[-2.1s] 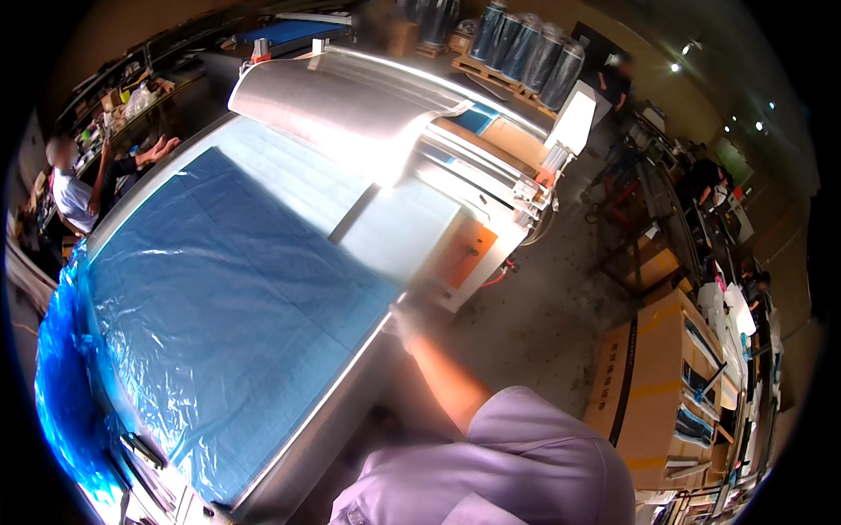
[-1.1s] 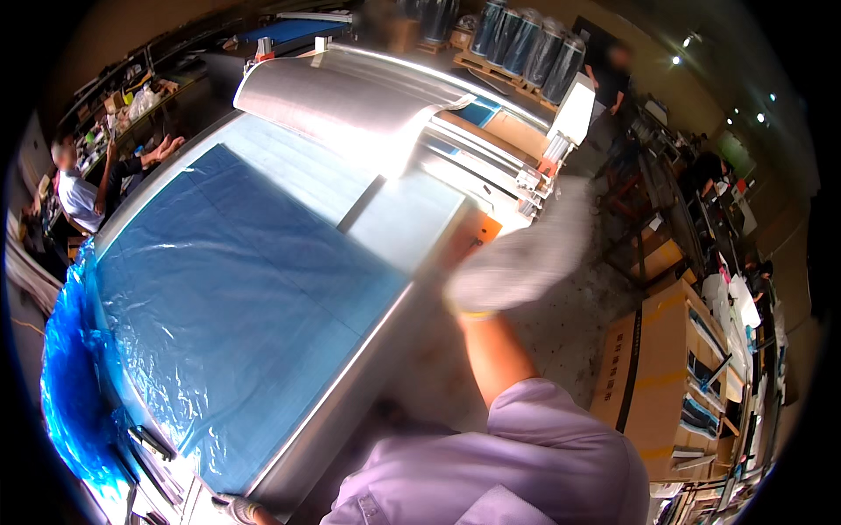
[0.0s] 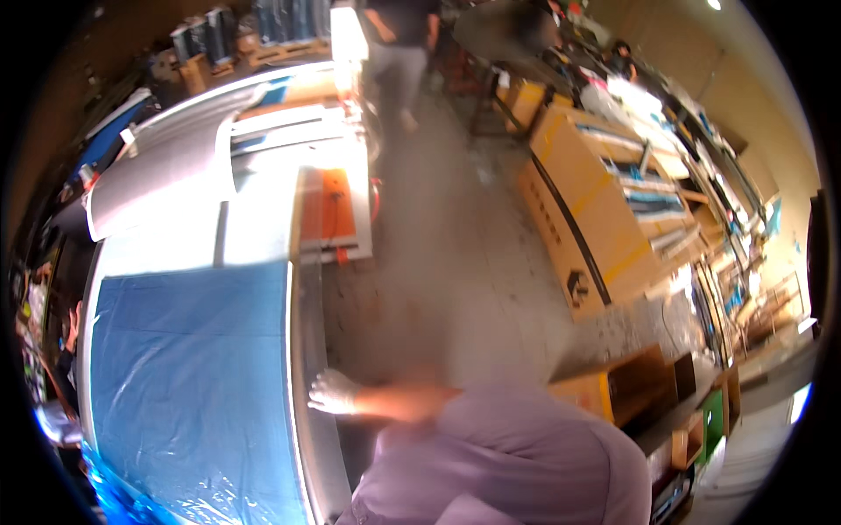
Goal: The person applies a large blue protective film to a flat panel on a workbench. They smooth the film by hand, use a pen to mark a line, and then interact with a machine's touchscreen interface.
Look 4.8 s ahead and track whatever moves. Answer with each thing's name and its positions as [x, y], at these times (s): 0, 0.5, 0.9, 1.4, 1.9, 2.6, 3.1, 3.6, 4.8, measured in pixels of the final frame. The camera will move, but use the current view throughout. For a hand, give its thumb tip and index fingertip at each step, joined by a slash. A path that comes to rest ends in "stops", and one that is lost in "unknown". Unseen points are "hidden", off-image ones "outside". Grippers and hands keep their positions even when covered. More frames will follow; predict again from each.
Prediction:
left hand: [247, 467]/[242, 454] [279, 470]/[278, 456] [244, 467]/[245, 451] [239, 467]/[246, 453] [251, 481]/[252, 470] [248, 477]/[250, 465] [247, 477]/[249, 463] [260, 464]/[261, 460] outside
right hand: [313, 404]/[325, 400] [309, 402]/[322, 398] [239, 423]/[226, 426] [235, 433]/[218, 428] [233, 450]/[235, 463] [236, 454]/[235, 462] [234, 448]/[234, 460] [251, 433]/[248, 447] [283, 327]/[286, 333]

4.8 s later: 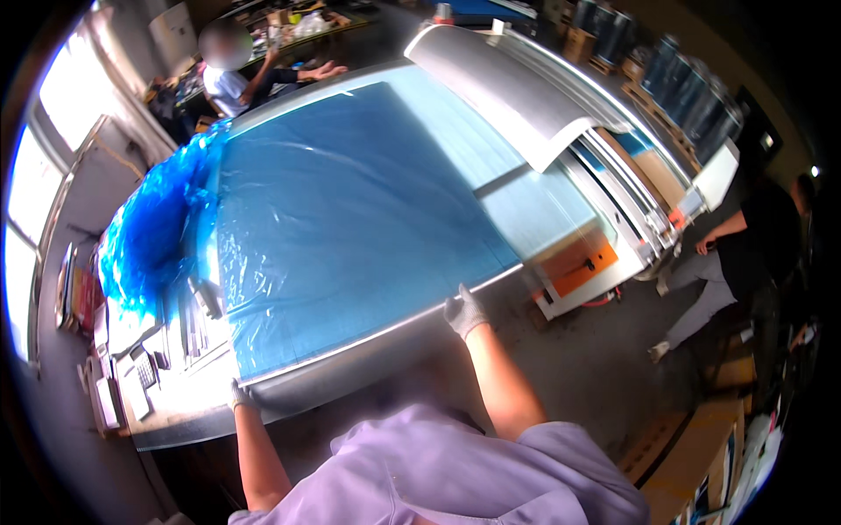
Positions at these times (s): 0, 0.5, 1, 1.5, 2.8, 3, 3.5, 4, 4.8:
large flat panel covered in blue film: [348, 230] [393, 225] [389, 215] [399, 229] [420, 235] [428, 242] [430, 241] [424, 238] [401, 239]
left hand: [233, 374]/[240, 380] [294, 383]/[297, 386] [360, 382]/[363, 383] [272, 252]/[287, 247] [185, 316]/[182, 314] [191, 312]/[187, 310] [292, 322]/[308, 337] [298, 304]/[316, 301] [289, 278]/[292, 280]
right hand: [465, 287]/[461, 292] [514, 261]/[513, 266] [450, 324]/[447, 330] [474, 363]/[474, 362] [500, 365]/[504, 367] [500, 368]/[502, 369] [494, 362]/[492, 359] [497, 356]/[494, 353] [516, 384]/[520, 386]

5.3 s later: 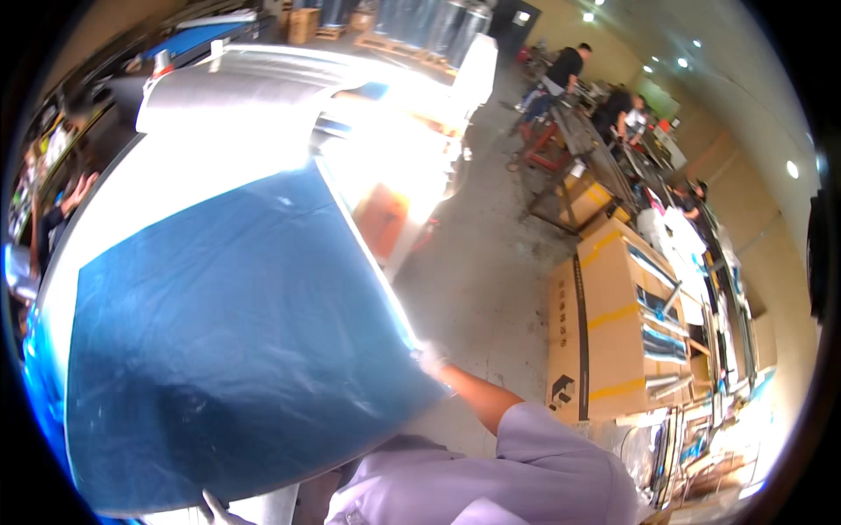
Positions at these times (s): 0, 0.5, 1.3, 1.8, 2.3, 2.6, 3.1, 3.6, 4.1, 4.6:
large flat panel covered in blue film: [234, 348] [248, 337] [248, 337] [248, 335] [246, 334] [252, 332] [249, 340] [257, 338] [212, 346] [213, 359]
left hand: [203, 493]/[199, 486] [214, 483]/[213, 481] [216, 470]/[214, 465] [219, 470]/[218, 464] [219, 467]/[218, 460] [220, 463]/[219, 456] [221, 462]/[221, 453] [225, 482]/[229, 473] [232, 497]/[237, 496] [231, 490]/[238, 490]
right hand: [409, 353]/[412, 348] [409, 349]/[411, 347] [408, 345]/[407, 350] [407, 345]/[404, 348] [403, 356]/[406, 350] [408, 356]/[410, 347] [398, 354]/[403, 349] [380, 344]/[389, 320] [320, 371]/[314, 353] [322, 368]/[317, 355]

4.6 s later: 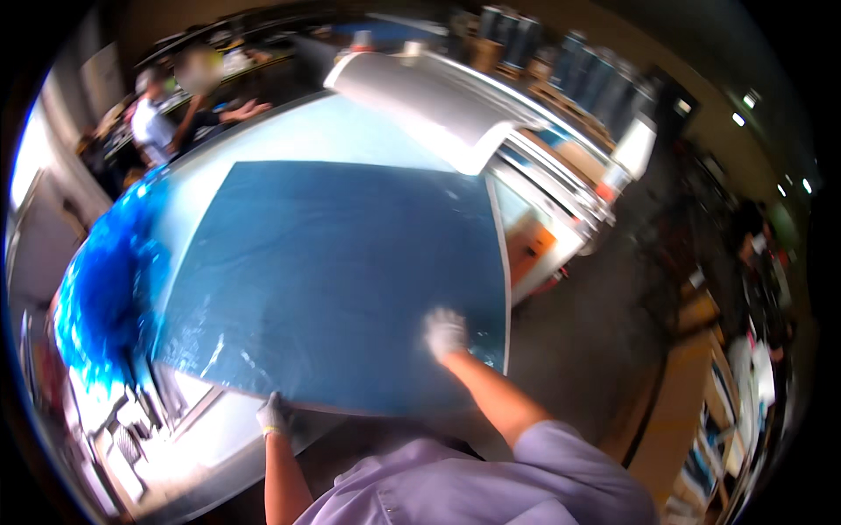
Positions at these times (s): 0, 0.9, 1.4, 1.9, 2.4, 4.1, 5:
large flat panel covered in blue film: [342, 282] [358, 290] stops
left hand: [275, 393]/[279, 397] [267, 382]/[275, 383] [262, 376]/[273, 379] [258, 374]/[269, 377] [258, 375]/[269, 378] [263, 381]/[273, 382] [263, 381]/[273, 383]
right hand: [429, 335]/[431, 323] [387, 376]/[384, 351] [384, 367]/[382, 350] stops

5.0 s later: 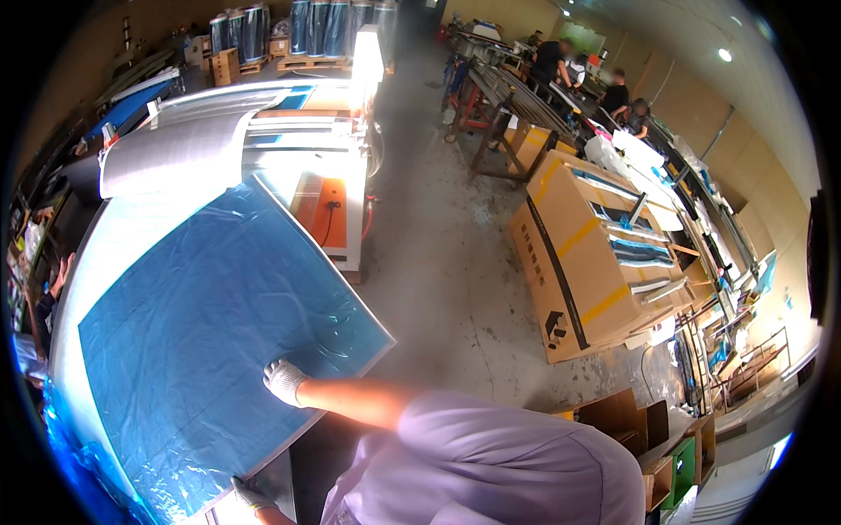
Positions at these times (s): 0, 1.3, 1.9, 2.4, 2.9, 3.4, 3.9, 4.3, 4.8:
large flat panel covered in blue film: [218, 348] [217, 348] [209, 347] [200, 341] [204, 346] [184, 365] [185, 375] [170, 395] [155, 409]
left hand: [230, 477]/[239, 472] [231, 477]/[237, 473] [236, 479]/[243, 476] [234, 488]/[242, 490] [271, 501]/[278, 504] [279, 445]/[285, 436] [283, 481]/[291, 478] [268, 465]/[283, 462] [124, 522]/[125, 518]
right hand: [280, 388]/[270, 377] [281, 389]/[270, 378] [290, 357]/[283, 329] [352, 294]/[352, 293] [346, 277]/[346, 273] [278, 202]/[274, 198] [250, 192]/[247, 187] [224, 332]/[209, 321] [239, 426]/[222, 415]

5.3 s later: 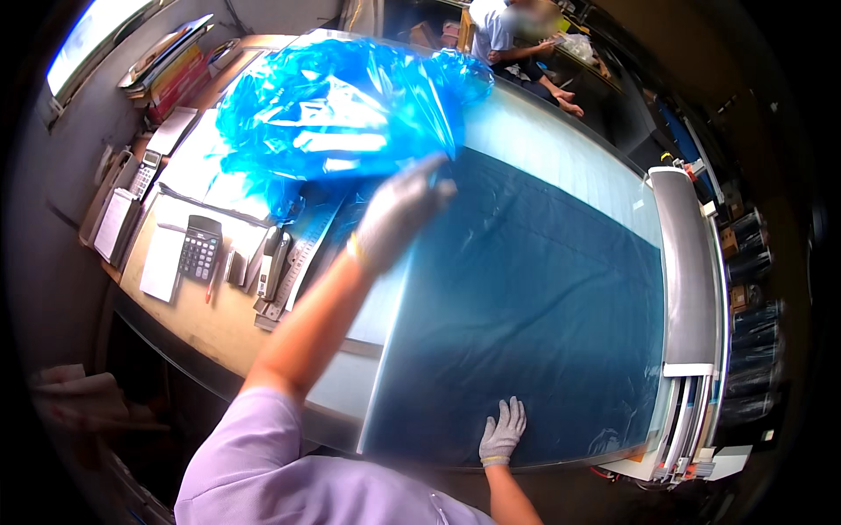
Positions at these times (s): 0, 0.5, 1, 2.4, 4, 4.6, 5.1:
loose sheet of blue protective film: [368, 118] [371, 242] [452, 284] [490, 339] [568, 424] [599, 394] [565, 371]
crumpled heap of blue film: [309, 105] [309, 105] [309, 105] [300, 101] [326, 132] stops
left hand: [408, 172]/[424, 158] [431, 404]/[441, 381] [379, 339]/[352, 297] [253, 46]/[249, 39] [553, 471]/[563, 435] [586, 467]/[582, 458] [587, 466]/[579, 462]
right hand: [491, 420]/[505, 403] [478, 360]/[462, 357] [599, 402]/[591, 396] [621, 466]/[620, 456] [562, 469]/[540, 471] [704, 399]/[700, 383] [601, 452]/[594, 444]

